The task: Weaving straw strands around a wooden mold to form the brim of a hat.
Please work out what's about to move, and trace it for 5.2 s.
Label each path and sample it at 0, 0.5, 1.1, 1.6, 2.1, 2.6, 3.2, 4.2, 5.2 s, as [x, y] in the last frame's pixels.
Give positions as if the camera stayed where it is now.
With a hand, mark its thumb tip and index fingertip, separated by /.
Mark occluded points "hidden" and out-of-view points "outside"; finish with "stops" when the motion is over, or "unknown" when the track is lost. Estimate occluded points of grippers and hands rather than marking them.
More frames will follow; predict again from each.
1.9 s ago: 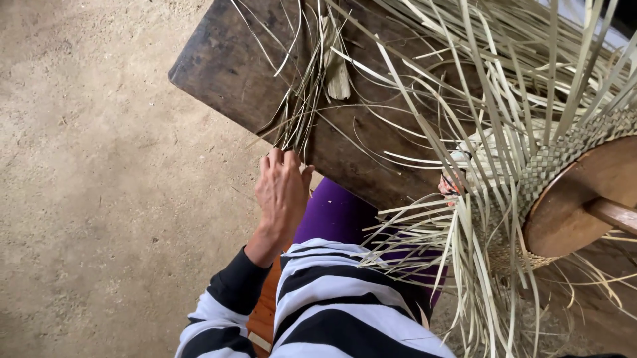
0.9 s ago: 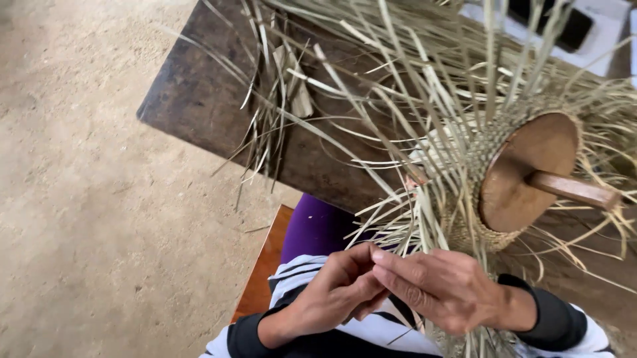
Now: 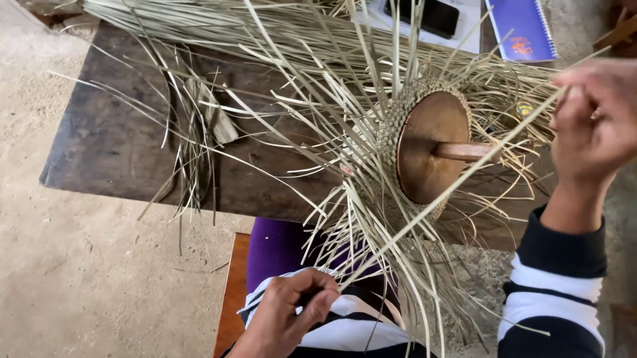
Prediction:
thin straw strand: [450, 189] [346, 211] [380, 186] [343, 176] [358, 170] [358, 171] [364, 165] hidden hidden
left hand: [336, 294]/[336, 300] [341, 229]/[339, 226] [279, 241]/[285, 242] [325, 198]/[328, 189] [276, 219]/[278, 207] [344, 191]/[339, 180] [344, 183]/[345, 180] [235, 159]/[234, 157] outside
right hand: [582, 83]/[554, 83] [387, 208]/[356, 214] [475, 129]/[469, 129] [364, 167]/[351, 169] [370, 161]/[372, 158] [360, 172]/[364, 168] [367, 158]/[367, 161] [536, 160]/[540, 160] [522, 190]/[525, 187]

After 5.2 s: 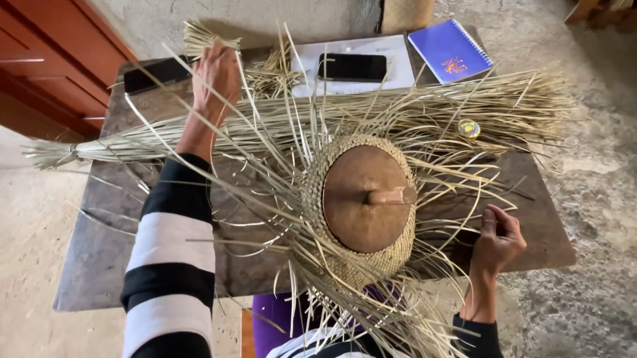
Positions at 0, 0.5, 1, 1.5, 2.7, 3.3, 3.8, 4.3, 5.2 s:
long straw strand: hidden [193, 42] [178, 61] [146, 102] [312, 189] [296, 236] [302, 232] [305, 229] [293, 243]
left hand: [233, 62]/[232, 71] [224, 11]/[225, 26] unknown
right hand: [489, 211]/[490, 207] [488, 209]/[493, 206] [519, 212]/[528, 207] [420, 265]/[418, 256] [490, 72]/[474, 75] [336, 205]/[329, 213] [316, 222]/[312, 223] [318, 220]/[313, 218] [304, 244]/[292, 227]

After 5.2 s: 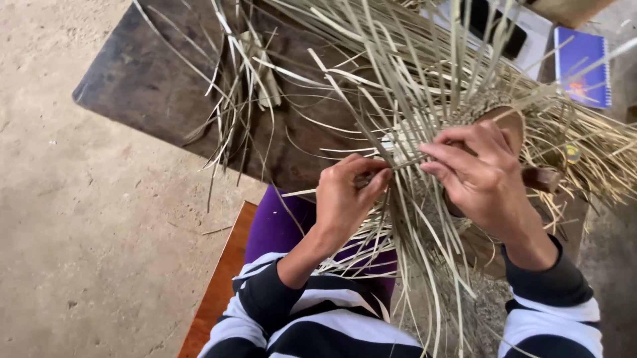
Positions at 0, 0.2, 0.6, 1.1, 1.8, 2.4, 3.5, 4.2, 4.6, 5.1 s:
woven straw hat on wooden mold: [453, 159] [455, 164] [459, 161] [458, 160] [463, 164] [463, 158] [465, 157] [468, 157] [472, 158] [476, 158]
left hand: [390, 174]/[389, 168] [392, 175]/[391, 170] [329, 186]/[328, 179] [280, 157]/[285, 145] [395, 175]/[394, 169] [396, 169]/[393, 178] [403, 175]/[404, 174] [401, 171]/[404, 167] [397, 176]/[403, 175] [400, 168]/[404, 168]
right hand: [420, 169]/[423, 146] [413, 166]/[423, 156] [424, 162]/[436, 160] [427, 159]/[439, 158] [411, 162]/[424, 162] [424, 171]/[429, 168] [389, 169]/[396, 164] [408, 179]/[402, 179] [396, 163]/[401, 165] [417, 168]/[415, 167]

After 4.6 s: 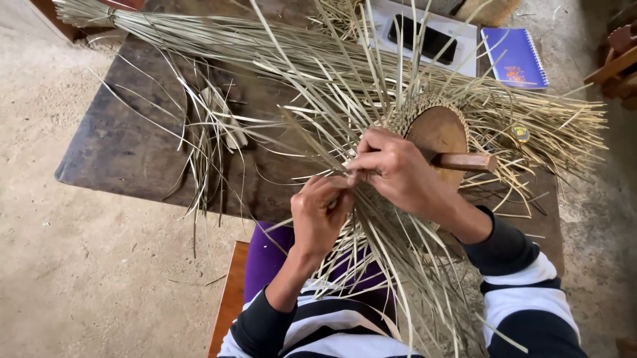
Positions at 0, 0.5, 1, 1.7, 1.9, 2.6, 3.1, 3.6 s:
curved straw strand: hidden hidden hidden hidden hidden hidden [580, 261] [600, 263]
left hand: [350, 187]/[354, 185] [352, 179]/[356, 179] [355, 177]/[364, 184] [364, 172]/[360, 180] [371, 172]/[369, 181] [357, 167]/[351, 174] [398, 201]/[350, 179] [471, 277]/[474, 261]
right hand: [347, 176]/[351, 177] [361, 176]/[361, 176] [370, 183]/[367, 187] [359, 153]/[369, 149] [369, 173]/[378, 174] [403, 243]/[395, 227] [480, 280]/[477, 271] [473, 284]/[484, 272]

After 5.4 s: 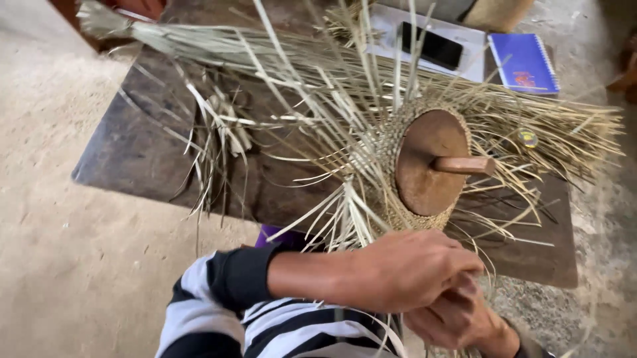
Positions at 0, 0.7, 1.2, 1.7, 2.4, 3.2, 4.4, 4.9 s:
curved straw strand: [587, 318] [492, 210] [446, 158] [432, 173] stops

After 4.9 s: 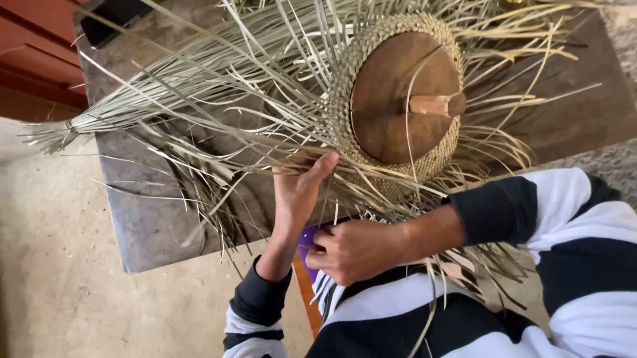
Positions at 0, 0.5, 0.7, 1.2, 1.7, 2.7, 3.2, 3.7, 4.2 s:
woven straw hat on wooden mold: [395, 107] [396, 108] [396, 107] [392, 109] [388, 116] [377, 117] [374, 112] [372, 115] [373, 118]
left hand: [339, 154]/[334, 157] [340, 150]/[338, 157] [341, 150]/[340, 158] [322, 186]/[313, 179] [317, 193]/[310, 179] [322, 190]/[323, 191] [310, 196]/[323, 191] [318, 191]/[324, 190] [313, 190]/[323, 194]
right hand: [325, 255]/[327, 256] [316, 244]/[321, 243] [316, 242]/[318, 242] [318, 226]/[322, 235] [311, 232]/[314, 241] [328, 254]/[326, 250] [344, 215]/[335, 221] [332, 177]/[330, 181] [319, 189]/[311, 193]

